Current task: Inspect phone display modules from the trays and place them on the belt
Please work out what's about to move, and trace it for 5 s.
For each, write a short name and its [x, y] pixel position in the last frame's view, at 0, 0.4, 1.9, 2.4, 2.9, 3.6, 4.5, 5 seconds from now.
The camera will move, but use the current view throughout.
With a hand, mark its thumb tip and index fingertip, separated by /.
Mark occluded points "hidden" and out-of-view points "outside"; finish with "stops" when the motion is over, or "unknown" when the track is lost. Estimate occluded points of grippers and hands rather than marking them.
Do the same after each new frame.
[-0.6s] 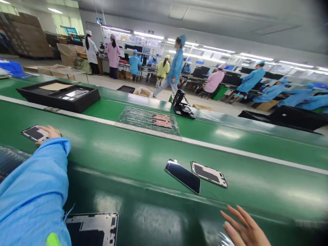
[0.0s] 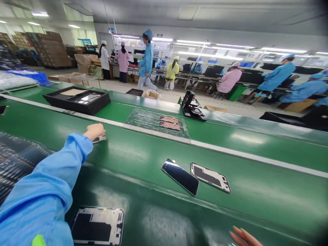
silver and black phone frame: [98, 137] [115, 140] outside stops
left hand: [104, 131]/[102, 129] [120, 147]/[111, 136] unknown

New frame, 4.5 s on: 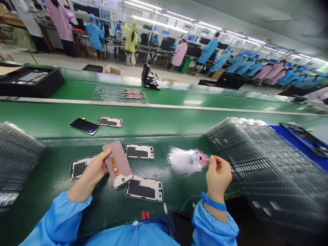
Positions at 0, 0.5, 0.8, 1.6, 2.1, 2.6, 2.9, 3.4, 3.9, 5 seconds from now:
silver and black phone frame: [110, 122] [110, 122] [110, 122] [89, 121] [119, 181] [119, 184] [116, 176] [114, 175] [114, 176] [112, 179]
pink-backed phone display module: [117, 164] [144, 165] [153, 159] [156, 157] [140, 168] [137, 174] [130, 178] [128, 178] [128, 179] [125, 181]
left hand: [112, 152]/[114, 151] [136, 151]/[141, 152] [120, 131]/[120, 125] [89, 125]/[77, 110] [104, 185]/[111, 156] [107, 186]/[115, 156] [118, 186]/[120, 156] [119, 188]/[121, 156] [120, 187]/[122, 156] [115, 200]/[119, 159]

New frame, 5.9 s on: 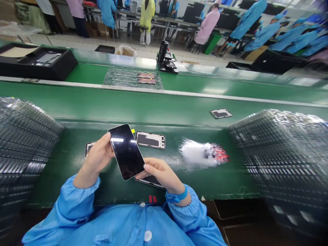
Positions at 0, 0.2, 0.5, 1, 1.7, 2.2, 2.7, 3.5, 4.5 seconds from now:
pink-backed phone display module: [127, 152] [132, 145] [136, 140] [119, 115] [91, 108] stops
pink-backed phone display module: hidden hidden hidden hidden hidden hidden [118, 173] [133, 180] [128, 160]
left hand: [112, 132]/[121, 132] [118, 142]/[131, 149] [137, 165]/[133, 176] [115, 103]/[115, 103] unknown
right hand: [143, 167]/[134, 164] [146, 161]/[139, 157] [152, 153]/[144, 155] [159, 142]/[154, 139] [155, 154]/[151, 151] [150, 149]/[144, 148] [137, 161]/[131, 152] [139, 152]/[139, 151] [185, 188]/[177, 188]

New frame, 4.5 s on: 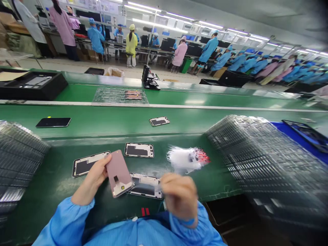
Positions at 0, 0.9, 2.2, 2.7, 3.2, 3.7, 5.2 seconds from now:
pink-backed phone display module: [119, 173] [155, 153] [139, 162] [132, 168] [124, 173] [123, 174] [127, 167]
silver and black phone frame: [159, 121] [159, 121] [117, 171] [117, 175] [111, 170] [111, 171] hidden
left hand: [115, 156]/[115, 158] [148, 132]/[152, 138] [101, 174]/[109, 151] [106, 179]/[114, 153] [118, 184]/[121, 153] [118, 185]/[120, 155] [114, 166]/[121, 153]
right hand: [168, 189]/[161, 189] [165, 145]/[143, 154] [140, 178]/[138, 151] [134, 193]/[130, 164] [128, 198]/[126, 167] [127, 200]/[125, 168] [125, 197]/[127, 163]

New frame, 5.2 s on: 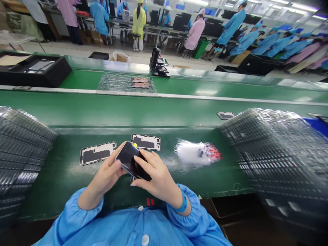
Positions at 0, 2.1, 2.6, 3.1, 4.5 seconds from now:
pink-backed phone display module: [134, 162] [78, 120] stops
pink-backed phone display module: hidden hidden hidden [107, 180] [132, 177]
right hand: [131, 189]/[133, 156] [155, 157]/[148, 157] [150, 158]/[142, 157] [138, 165]/[131, 157] unknown

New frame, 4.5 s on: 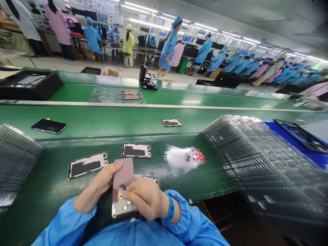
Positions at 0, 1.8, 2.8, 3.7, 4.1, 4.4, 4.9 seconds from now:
pink-backed phone display module: [124, 187] [142, 164] [124, 178] [121, 181] [121, 182] [119, 182] [121, 174]
silver and black phone frame: [88, 165] [79, 172] [107, 178] [105, 180] [104, 180] [103, 180] hidden
left hand: [125, 162]/[124, 169] [66, 175]/[58, 153] [114, 193]/[115, 158] [116, 192]/[116, 158] [116, 196]/[115, 159] [114, 198]/[114, 160] [111, 176]/[116, 160]

